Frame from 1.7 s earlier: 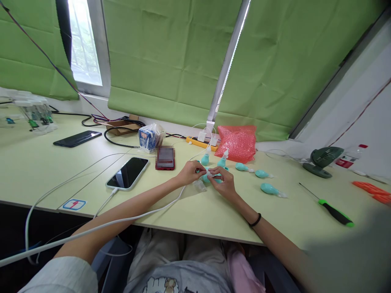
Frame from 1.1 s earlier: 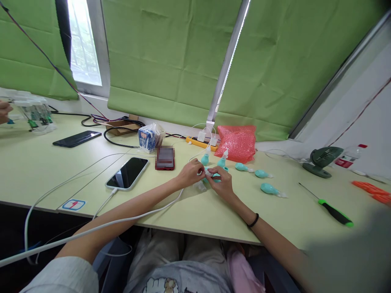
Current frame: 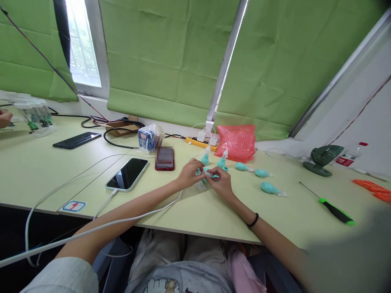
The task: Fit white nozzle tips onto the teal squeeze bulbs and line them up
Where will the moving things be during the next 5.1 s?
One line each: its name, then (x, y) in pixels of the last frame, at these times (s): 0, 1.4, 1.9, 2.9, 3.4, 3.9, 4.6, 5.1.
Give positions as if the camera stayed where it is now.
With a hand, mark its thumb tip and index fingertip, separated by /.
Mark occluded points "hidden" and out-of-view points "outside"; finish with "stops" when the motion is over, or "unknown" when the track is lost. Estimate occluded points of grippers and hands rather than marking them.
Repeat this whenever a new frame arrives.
teal squeeze bulb with nozzle: (205, 159) (205, 159) (205, 159) (205, 159) (205, 160) (200, 164) (200, 171) (198, 169)
left hand: (204, 174)/(203, 174) (205, 178)/(207, 169) (197, 173)/(205, 167) (200, 169)/(204, 163) (200, 169)/(203, 164) (205, 167)/(205, 154) (208, 172)/(203, 171) (207, 171)/(202, 165)
right hand: (206, 176)/(209, 174) (208, 176)/(204, 168) (214, 174)/(212, 168) (214, 152)/(224, 138) (204, 153)/(204, 151) (206, 154)/(207, 152) (208, 158)/(213, 169) (210, 157)/(216, 166)

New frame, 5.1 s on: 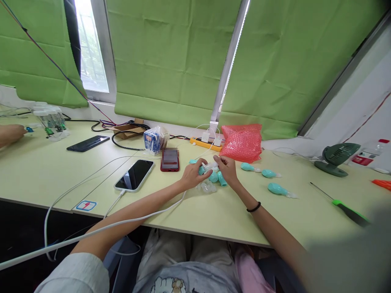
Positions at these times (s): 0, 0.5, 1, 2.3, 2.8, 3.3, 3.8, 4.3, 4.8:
teal squeeze bulb with nozzle: (203, 170) (202, 169) (199, 167) (200, 168) (206, 170) (210, 175) (215, 176) stops
left hand: (212, 171)/(207, 165) (209, 170)/(205, 165) (206, 166)/(202, 162) (206, 162)/(208, 163) (206, 159)/(208, 162) (209, 163)/(210, 163) stops
right hand: (215, 157)/(221, 167) (210, 170)/(210, 170) (201, 192)/(201, 189) (205, 174)/(210, 176) (206, 176)/(207, 172) (211, 170)/(211, 173) (215, 169)/(214, 174) stops

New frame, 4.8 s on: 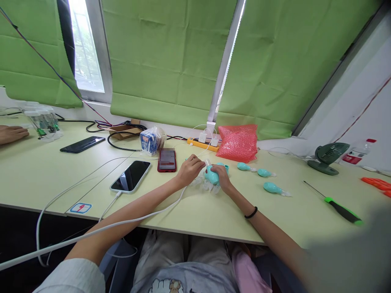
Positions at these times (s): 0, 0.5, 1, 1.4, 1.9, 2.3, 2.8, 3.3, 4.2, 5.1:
teal squeeze bulb with nozzle: (212, 177) (213, 177) (218, 174) (220, 172) (214, 173) (210, 171) (207, 175) (206, 175) (231, 159) (233, 165)
left hand: (205, 166)/(207, 166) (204, 167)/(205, 169) (205, 165)/(205, 167) (201, 163)/(202, 165) (202, 175)/(206, 175) (200, 162)/(203, 167) (206, 166)/(198, 173) (203, 167)/(194, 172) (197, 171)/(201, 171) (220, 170)/(213, 168)
right hand: (212, 168)/(211, 173) (210, 169)/(211, 175) (215, 167)/(212, 172) (217, 165)/(213, 171) (212, 164)/(210, 170) (205, 172)/(206, 174) (199, 176)/(200, 177) (199, 177)/(202, 179) (227, 157)/(228, 158) (232, 159)/(230, 161)

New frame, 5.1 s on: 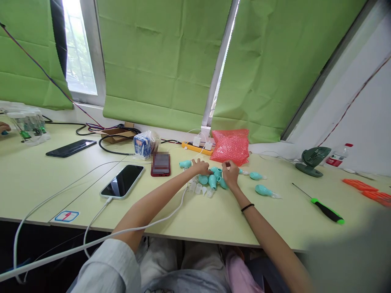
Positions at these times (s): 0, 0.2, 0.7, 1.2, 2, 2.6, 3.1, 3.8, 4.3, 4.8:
teal squeeze bulb with nozzle: (214, 169) (211, 165) (205, 176) (209, 176) stops
left hand: (213, 173)/(207, 172) (210, 165)/(203, 166) (199, 163)/(192, 175) (197, 167)/(195, 169) (200, 170)/(202, 168) (199, 171)/(199, 172) (198, 174)/(196, 175) (198, 171)/(197, 173) (196, 169)/(196, 172) (199, 172)/(201, 172)
right hand: (225, 163)/(223, 165) (223, 163)/(222, 164) (198, 178)/(200, 174) (202, 176)/(206, 171) stops

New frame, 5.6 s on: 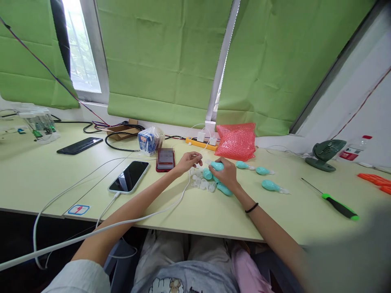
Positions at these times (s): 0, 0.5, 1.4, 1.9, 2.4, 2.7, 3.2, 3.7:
teal squeeze bulb with nozzle: (218, 166) (213, 167) (220, 163) (236, 157) (231, 169) stops
teal squeeze bulb with nozzle: (243, 165) (243, 165) (243, 165) hidden hidden hidden (241, 166) (246, 152)
teal squeeze bulb with nozzle: (262, 171) (262, 171) (262, 171) (262, 171) (262, 171) (262, 171) (262, 171) (272, 179)
left hand: (203, 156)/(203, 160) (199, 157)/(199, 164) (200, 156)/(199, 166) (186, 161)/(190, 161) (186, 172)/(190, 169) (186, 171)/(190, 170) (196, 169)/(205, 166) (200, 163)/(202, 161)
right hand: (212, 165)/(215, 164) (207, 168)/(210, 165) (214, 162)/(216, 158) (232, 154)/(236, 154) (230, 162)/(232, 165) (229, 162)/(233, 166) (240, 169)/(241, 160) (242, 155)/(248, 149)

